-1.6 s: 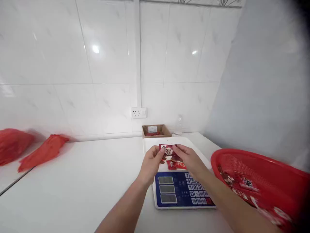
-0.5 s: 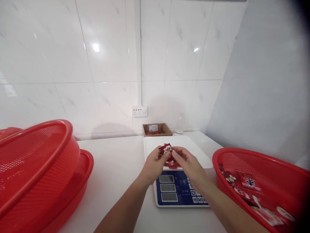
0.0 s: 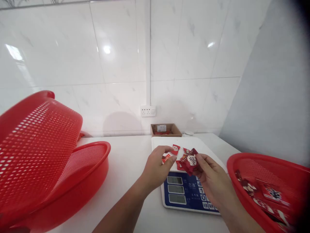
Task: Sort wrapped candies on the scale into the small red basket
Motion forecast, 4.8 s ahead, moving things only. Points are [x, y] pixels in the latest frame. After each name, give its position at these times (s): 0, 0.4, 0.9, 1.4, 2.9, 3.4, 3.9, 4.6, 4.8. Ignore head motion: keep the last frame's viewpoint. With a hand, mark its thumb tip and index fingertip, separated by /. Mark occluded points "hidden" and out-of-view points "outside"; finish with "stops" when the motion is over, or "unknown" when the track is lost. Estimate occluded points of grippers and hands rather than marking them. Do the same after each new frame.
small red basket: [68, 184] [51, 196] [94, 171] [93, 165] [93, 165] [91, 160] [97, 159] [101, 160] [101, 160]
dark red candy with white emblem: [190, 161] [177, 178] [170, 188] [154, 170] [110, 168] stops
long red candy with gold lettering: [191, 167] [191, 167] [191, 167] [191, 167] [190, 167] [174, 144] [143, 141] [110, 162] [99, 170]
left hand: [175, 156]/[175, 151] [114, 177]/[112, 160] [130, 184]/[130, 165] [147, 172]/[151, 167] [162, 163]/[164, 158] [139, 159]/[138, 150] [138, 161]/[142, 157] [141, 164]/[145, 160] [142, 164]/[145, 161]
right hand: [195, 154]/[192, 157] [179, 170]/[178, 172] [173, 182]/[168, 181] [172, 186]/[168, 192] [188, 164]/[185, 157] [176, 148]/[173, 143] [152, 150]/[146, 144] [147, 128]/[145, 123] [160, 149]/[156, 141]

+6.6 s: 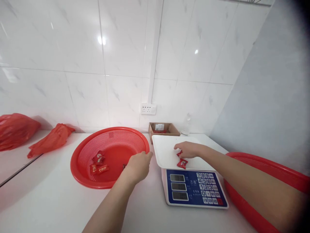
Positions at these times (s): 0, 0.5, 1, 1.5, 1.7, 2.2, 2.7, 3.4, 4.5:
red and yellow candy: [180, 154] [157, 135] [107, 151] stops
dark red square candy: [182, 164] [182, 164] [182, 162] [142, 131] [94, 161] stops
long pink and white packet: hidden hidden hidden hidden hidden hidden hidden outside [258, 183]
left hand: [148, 162]/[152, 157] [149, 161]/[152, 156] [149, 161]/[152, 157] [150, 161]/[152, 158] [149, 160]/[152, 157] [149, 157]/[151, 151] [150, 153]/[150, 146] [164, 160]/[163, 150] [192, 176]/[183, 153]
right hand: [182, 157]/[174, 150] [160, 136]/[158, 131] [187, 166]/[181, 165] [158, 129]/[157, 119] [176, 141]/[170, 134] [293, 230]/[251, 194] unknown

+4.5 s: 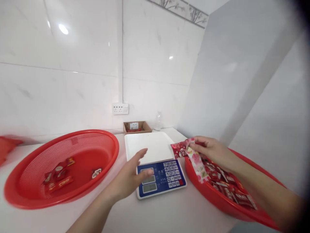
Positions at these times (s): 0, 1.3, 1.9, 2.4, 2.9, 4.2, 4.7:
long pink and white packet: [197, 162] [144, 161] [147, 171] [147, 175] [143, 169] [133, 156] [142, 162]
dark red and black candy: hidden hidden hidden [156, 160] [147, 153] [145, 151] [145, 151]
red rectangular packet with white ends: [179, 150] hidden [142, 157] [148, 165] [142, 160] [158, 154] [158, 154]
left hand: [151, 169]/[147, 149] [140, 153]/[139, 150] [145, 159]/[143, 152] [149, 164]/[145, 158] [144, 160]/[142, 155] [128, 144]/[130, 144] [138, 150]/[139, 148]
right hand: [188, 144]/[186, 147] [153, 144]/[153, 141] [153, 152]/[149, 147] [155, 154]/[154, 158] [151, 152]/[149, 154] [171, 145]/[171, 143] [154, 157]/[151, 155]

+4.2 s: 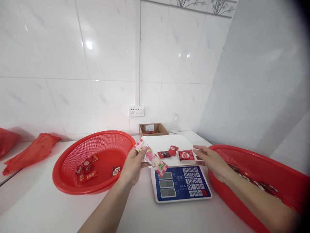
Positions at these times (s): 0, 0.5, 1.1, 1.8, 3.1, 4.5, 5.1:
long pink and white packet: [152, 158] [161, 164] [163, 168] [175, 176] [163, 151] [154, 150] [152, 147]
dark red and black candy: [164, 154] [164, 154] [164, 154] [164, 154] hidden [167, 141] [164, 144]
left hand: [147, 146]/[149, 145] [157, 152]/[157, 150] [167, 160]/[169, 159] [176, 177]/[178, 188] [154, 135]/[154, 146] [158, 139]/[155, 142] [160, 140]/[153, 139]
right hand: [192, 149]/[192, 147] [174, 161]/[169, 158] [167, 175]/[173, 183] [176, 152]/[185, 165] [160, 150]/[166, 157] [167, 144]/[162, 140] [166, 143]/[163, 147]

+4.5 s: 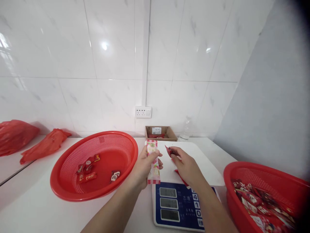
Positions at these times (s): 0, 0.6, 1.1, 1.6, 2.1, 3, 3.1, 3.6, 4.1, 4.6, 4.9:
long pink and white packet: [153, 162] [151, 159] [151, 161] [150, 150] [157, 155] [151, 152] stops
bright red candy with round white logo: [178, 160] [178, 160] [178, 160] [178, 160] [178, 160] [173, 165] [176, 164] [177, 164] [175, 162] [173, 161] [172, 162]
dark red and black candy: [171, 152] [165, 159] [162, 159] [163, 156] stops
red rectangular packet with white ends: [181, 176] [181, 176] [181, 176] [181, 171] [174, 172] stops
left hand: [160, 149]/[157, 151] [161, 151]/[155, 147] [164, 153]/[156, 144] [156, 157]/[154, 144] [163, 161]/[160, 146] [169, 158]/[165, 167] [173, 162]/[166, 171] [174, 162]/[167, 173] [173, 160]/[167, 173] [169, 158]/[163, 173] [166, 155]/[165, 173]
right hand: [172, 154]/[167, 149] [169, 155]/[167, 159] [175, 163]/[173, 161] [182, 175]/[174, 161] [183, 157]/[178, 149] [174, 157]/[175, 167] [176, 153]/[178, 165] [176, 151]/[182, 164] [172, 157]/[174, 172] [162, 168]/[172, 178] [165, 163]/[172, 176]

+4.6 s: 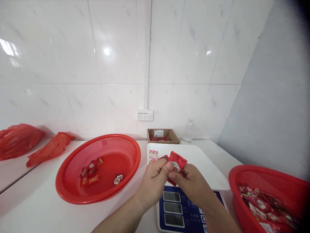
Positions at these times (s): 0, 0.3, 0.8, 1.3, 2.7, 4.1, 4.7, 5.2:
long pink and white packet: [153, 155] [153, 155] [153, 154] [158, 160] [154, 175] stops
red rectangular packet with white ends: [177, 175] [177, 175] [177, 175] [175, 166] [179, 165] [179, 165] [179, 165] hidden
large red printed packet: hidden hidden hidden hidden outside [199, 205] [204, 213] [190, 169]
left hand: [172, 160]/[166, 176] [169, 157]/[168, 176] [159, 164]/[163, 162] [166, 174]/[172, 173] [177, 184]/[180, 179] [192, 184]/[194, 188] [199, 204]/[197, 190] [160, 152]/[160, 146]
right hand: [166, 171]/[175, 181] [168, 166]/[175, 180] [183, 155]/[191, 170] [177, 171]/[172, 161] outside [206, 211]/[194, 200] [203, 208]/[195, 200] [192, 178]/[193, 160]

